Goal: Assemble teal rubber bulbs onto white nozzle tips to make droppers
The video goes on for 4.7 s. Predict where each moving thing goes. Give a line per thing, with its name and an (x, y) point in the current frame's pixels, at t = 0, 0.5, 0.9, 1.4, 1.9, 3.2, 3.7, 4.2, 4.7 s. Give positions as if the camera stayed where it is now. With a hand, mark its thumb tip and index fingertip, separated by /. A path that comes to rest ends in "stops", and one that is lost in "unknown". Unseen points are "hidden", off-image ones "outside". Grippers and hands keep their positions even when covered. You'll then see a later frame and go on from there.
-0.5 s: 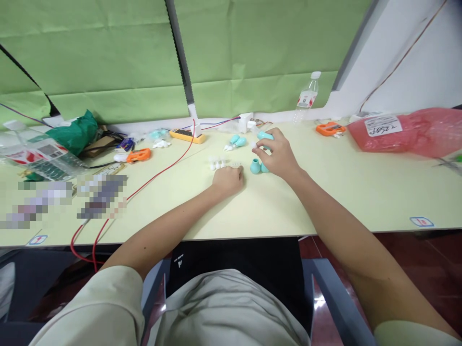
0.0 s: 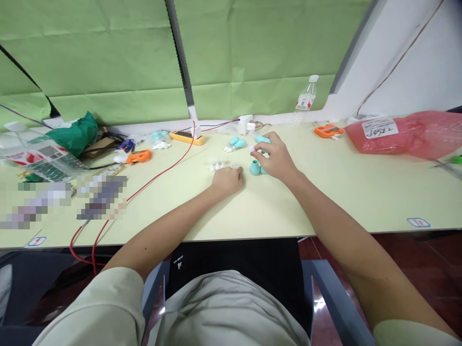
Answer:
teal rubber bulb: (263, 139) (259, 143) (248, 151) (257, 151) (257, 148) (241, 174) (240, 175) (243, 171) (265, 143)
white nozzle tip: (253, 151) (250, 154) (235, 163) (185, 157) (206, 168) hidden hidden hidden (207, 168)
clear plastic connector tube: hidden hidden hidden hidden (247, 142) (228, 175) (227, 176) (198, 153) (197, 158)
left hand: (240, 174)/(238, 176) (238, 169)/(240, 161) (234, 163)/(232, 161) (190, 153)/(191, 152) (205, 171)/(206, 170) (232, 177)/(229, 174) (232, 174)/(230, 177) (203, 157)/(204, 150) (200, 161)/(200, 154)
right hand: (253, 153)/(254, 154) (250, 157)/(250, 158) (241, 166)/(240, 166) (252, 154)/(245, 150) (253, 154)/(249, 138) (232, 182)/(234, 177) (233, 183)/(236, 184) (236, 177)/(236, 178) (263, 140)/(256, 142)

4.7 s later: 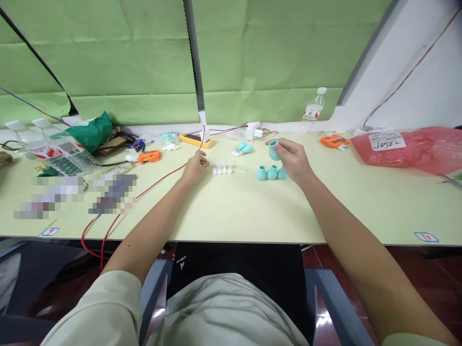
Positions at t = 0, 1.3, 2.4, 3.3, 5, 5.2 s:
teal rubber bulb: (274, 150) (250, 169) (250, 174) stops
left hand: (208, 163)/(208, 157) (210, 167)/(212, 163) (207, 162)/(210, 162) (213, 164)/(215, 159) (210, 155)/(213, 156) (222, 161)/(220, 151)
right hand: (273, 146)/(265, 148) (254, 165)/(251, 162) (252, 170)/(247, 168) (253, 172)/(248, 169) (251, 146)/(251, 143) (249, 149)/(248, 145)

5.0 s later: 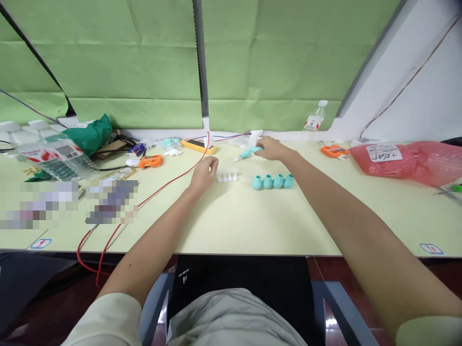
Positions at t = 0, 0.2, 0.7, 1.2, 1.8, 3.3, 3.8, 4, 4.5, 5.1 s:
teal rubber bulb with clear neck: (255, 150) (261, 154) (259, 178) (258, 180) (259, 178) (258, 183) (259, 181) (258, 182) (257, 184) (257, 185)
white nozzle tip: (242, 153) (242, 156) (247, 195) (251, 198) (248, 193) (253, 201) (253, 199) (252, 199) (251, 202) (251, 203)
left hand: (217, 163)/(219, 164) (230, 169)/(228, 159) (251, 191)/(246, 191) (250, 192)/(249, 195) (244, 188)/(246, 188) (250, 191)/(251, 192) (250, 192)/(254, 194) (250, 193)/(252, 195) (249, 192)/(247, 193) (247, 181)/(243, 183)
right hand: (256, 154)/(256, 151) (258, 158)/(256, 154) (254, 175)/(254, 178) (252, 177)/(254, 181) (252, 173)/(256, 179) (253, 172)/(255, 181) (254, 170)/(256, 180) (253, 171)/(256, 180) (252, 174)/(254, 182) (251, 177)/(253, 184)

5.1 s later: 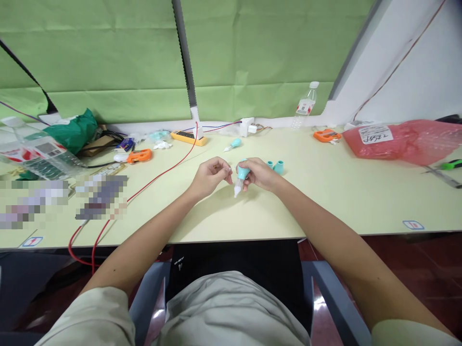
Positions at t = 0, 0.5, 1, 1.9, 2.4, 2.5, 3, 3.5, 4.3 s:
teal rubber bulb with clear neck: (243, 173) (235, 183) (236, 188) stops
white nozzle tip: (237, 190) (219, 190) (219, 190) hidden hidden hidden hidden hidden hidden
left hand: (232, 169)/(228, 172) (215, 161)/(216, 159) (225, 171)/(225, 166) (230, 173)/(234, 171) (231, 197)/(233, 191) (229, 194)/(233, 190) stops
right hand: (237, 165)/(239, 172) (239, 188)/(232, 183) (236, 176)/(232, 176) (236, 170)/(235, 169) (249, 156)/(244, 154) (249, 157)/(245, 157) (249, 168)/(246, 166) (246, 169)/(244, 166) (252, 157)/(253, 159)

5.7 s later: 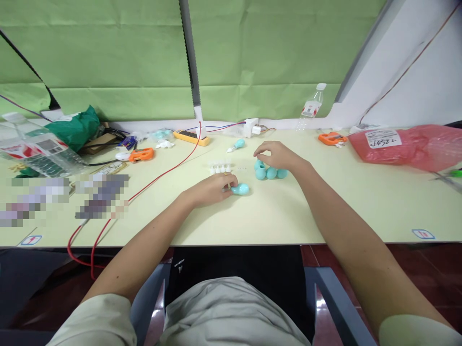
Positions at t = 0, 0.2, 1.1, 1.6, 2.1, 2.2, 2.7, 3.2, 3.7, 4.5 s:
teal rubber bulb with clear neck: (241, 189) (241, 190) (241, 190) (239, 187) (245, 180) (245, 180) (248, 178) (248, 167) (247, 163) (248, 162)
white nozzle tip: hidden hidden hidden hidden (225, 178) (226, 178) (229, 178) (222, 167) (233, 170) (234, 167)
left hand: (232, 192)/(237, 190) (232, 192)/(236, 190) (231, 193)/(236, 191) (230, 193)/(230, 188) (233, 184)/(234, 182) (234, 184)/(235, 183) (239, 183)/(235, 178) (225, 159)/(225, 162) (240, 172)/(231, 169) (232, 168)/(232, 168)
right hand: (259, 158)/(253, 159) (254, 168)/(251, 173) (253, 166)/(248, 173) (237, 195)/(234, 190) (237, 189)/(239, 188) (237, 189)/(239, 189) (241, 187)/(242, 187) (238, 178)/(240, 170) (233, 175)/(239, 165) (234, 169)/(238, 162)

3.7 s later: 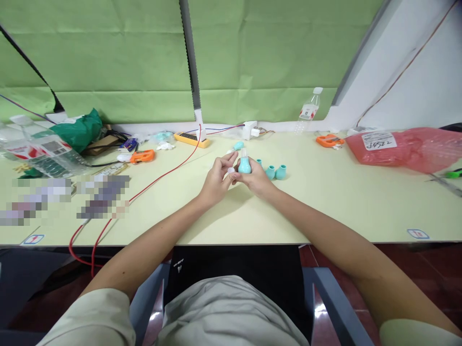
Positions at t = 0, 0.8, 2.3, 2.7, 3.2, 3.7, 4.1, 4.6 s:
teal rubber bulb with clear neck: (245, 164) (246, 163) (249, 159) (253, 156) (281, 136) (279, 139) (274, 143) (272, 144)
white nozzle tip: (231, 171) (232, 168) (235, 167) (239, 164) (264, 142) (263, 144) (261, 148) (258, 150)
left hand: (238, 173)/(230, 170) (231, 169)/(231, 169) (233, 172)/(229, 170) (231, 169)/(229, 166) (233, 153)/(240, 154) (237, 184)/(240, 179) (239, 180)/(244, 176) (240, 177)/(244, 181)
right hand: (231, 176)/(237, 166) (233, 170)/(237, 163) (237, 168)/(241, 161) (241, 164)/(245, 157) (264, 143)/(272, 137) (262, 144)/(271, 140) (258, 148)/(266, 143) (256, 150)/(264, 145)

